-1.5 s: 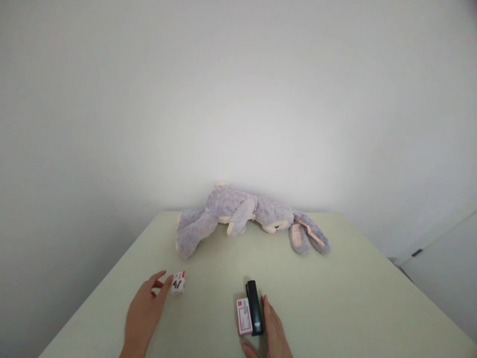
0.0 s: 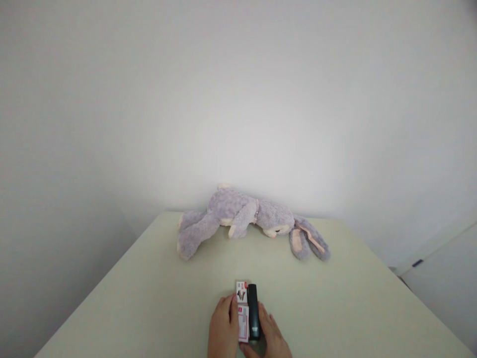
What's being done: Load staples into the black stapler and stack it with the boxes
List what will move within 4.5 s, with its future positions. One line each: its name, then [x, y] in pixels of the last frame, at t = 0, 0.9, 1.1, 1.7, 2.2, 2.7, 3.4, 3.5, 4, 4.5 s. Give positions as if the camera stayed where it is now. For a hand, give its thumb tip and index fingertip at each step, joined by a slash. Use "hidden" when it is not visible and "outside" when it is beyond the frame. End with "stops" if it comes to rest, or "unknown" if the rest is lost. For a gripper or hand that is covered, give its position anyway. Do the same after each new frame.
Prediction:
black stapler: [253, 311] [293, 303] [327, 297] [333, 298] stops
small white box with black picture: [241, 292] [276, 285] [309, 281] stops
red box with pink-bordered label: [243, 322] [285, 311] [321, 305] [326, 305] stops
right hand: [250, 347]/[252, 307] [293, 328]/[292, 298] [329, 322]/[325, 294] unknown

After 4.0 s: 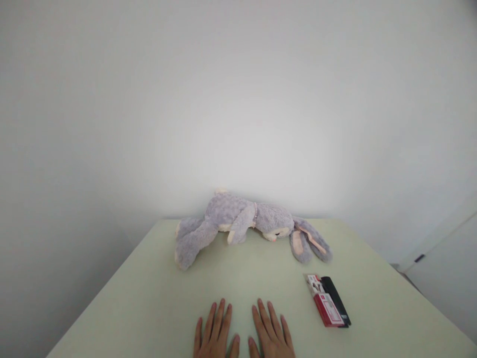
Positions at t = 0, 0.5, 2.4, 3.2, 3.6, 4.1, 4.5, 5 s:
black stapler: [337, 301] [337, 301] [337, 301] [252, 329] [268, 329] [270, 331] [271, 330] [275, 333]
small white box with black picture: [315, 284] [315, 284] [315, 284] [242, 308] [238, 301] stops
red box with pink-bordered label: [330, 309] [330, 309] [330, 309] [239, 340] [232, 336] [197, 307] [193, 317] [188, 330]
red box with pink-bordered label: hidden hidden hidden hidden [238, 338] [209, 298] [209, 289] [209, 289]
left hand: [230, 335]/[231, 308] [231, 337]/[231, 309] [290, 319]/[291, 314] [235, 311]/[242, 320] [235, 338]/[229, 312] [204, 306]/[206, 292] [201, 332]/[209, 310] [237, 345]/[233, 327]
right hand: [253, 334]/[252, 307] [254, 336]/[252, 308] [353, 299]/[349, 287] [254, 323]/[251, 307] [265, 321]/[263, 307] [267, 325]/[264, 312] [271, 339]/[266, 308] [279, 343]/[271, 319]

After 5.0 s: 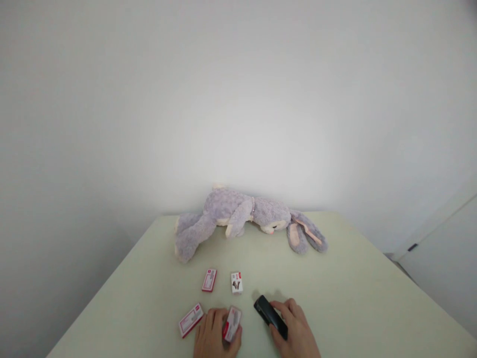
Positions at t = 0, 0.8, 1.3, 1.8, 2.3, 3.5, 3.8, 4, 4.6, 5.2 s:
black stapler: [271, 317] [240, 307] [240, 305] [256, 304] [256, 304] [256, 304] [256, 304] [256, 304] [257, 305] [237, 308]
red and white staple box: [232, 324] [248, 347] [248, 347] [248, 347] [250, 343] [234, 347] [235, 347] [252, 341] [244, 340] [244, 340]
left hand: [236, 330]/[232, 314] [233, 339]/[232, 315] [228, 338]/[234, 312] [241, 355]/[234, 332] [234, 357]/[233, 338] [236, 357]/[232, 331] outside/[235, 336] outside/[229, 335] [242, 344]/[239, 315] [247, 353]/[237, 317]
right hand: [275, 326]/[268, 305] [235, 307]/[236, 294] [247, 291]/[247, 292] [286, 310]/[283, 319] [261, 335]/[268, 348] [244, 340]/[238, 341] [250, 351]/[241, 353] [265, 335]/[266, 339] [278, 310]/[279, 300] [244, 315]/[243, 307]

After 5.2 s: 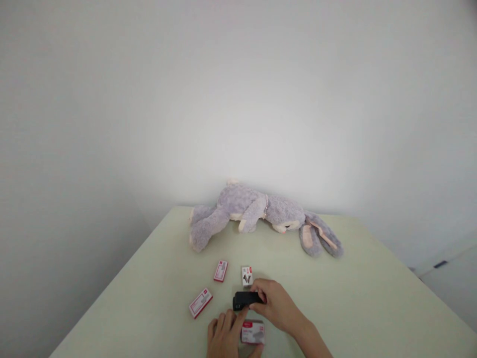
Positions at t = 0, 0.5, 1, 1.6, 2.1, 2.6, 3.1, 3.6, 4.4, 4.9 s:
black stapler: [250, 300] [260, 298] [265, 302] [262, 297] [234, 307] [187, 289] stops
small white box with black picture: [247, 275] [247, 275] [247, 275] [247, 276] [223, 290] [179, 279] stops
red box with pink-bordered label: [200, 302] [205, 299] hidden hidden hidden hidden hidden [159, 304] stops
red box with pink-bordered label: [221, 271] [221, 271] [222, 269] [237, 276] [213, 286] [171, 278] stops
red and white staple box: [253, 332] [220, 324] [223, 297] hidden hidden hidden hidden [171, 303] stops
left hand: [256, 345]/[247, 309] [222, 325]/[215, 318] [225, 293]/[224, 271] [248, 295]/[247, 275] [218, 309]/[220, 289] [172, 296]/[177, 279] [173, 292]/[176, 274] [206, 308]/[208, 289] [255, 320]/[256, 294] [255, 320]/[256, 294]
right hand: [255, 308]/[254, 300] [266, 307]/[265, 300] [270, 311]/[271, 306] [260, 297]/[265, 298] [234, 324]/[234, 314] [182, 301]/[185, 293] [178, 305]/[185, 299] [244, 306]/[242, 288] [267, 323]/[268, 298] [266, 323]/[269, 298]

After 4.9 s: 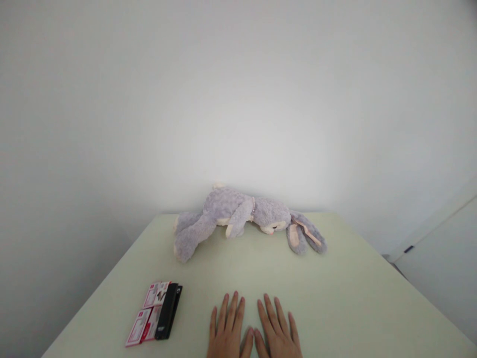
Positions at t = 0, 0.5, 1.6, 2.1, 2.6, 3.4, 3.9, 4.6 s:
black stapler: [169, 310] [169, 310] [169, 310] [179, 294] [238, 294] [253, 284] stops
red and white staple box: [151, 324] [151, 324] [151, 324] [151, 324] [151, 324] [151, 324] [198, 325] [258, 326]
left hand: [245, 328]/[245, 300] [245, 327]/[245, 300] [243, 340]/[248, 317] unknown
right hand: [257, 329]/[258, 302] [258, 327]/[258, 302] [219, 319]/[219, 288] [182, 304]/[182, 280] [251, 300]/[233, 288] [281, 273]/[275, 268] unknown

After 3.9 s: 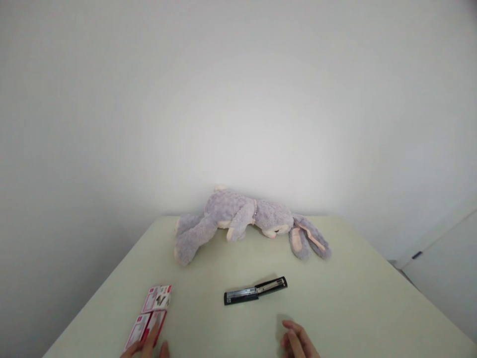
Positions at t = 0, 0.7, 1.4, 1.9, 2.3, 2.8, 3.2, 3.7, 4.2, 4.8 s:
black stapler: [256, 290] [256, 290] [256, 290] [256, 290] [256, 290] [263, 312] [264, 313] [265, 311] [253, 316] [250, 310]
red and white staple box: [197, 333] [259, 336] [242, 340] [263, 337] [261, 338] [257, 343] stops

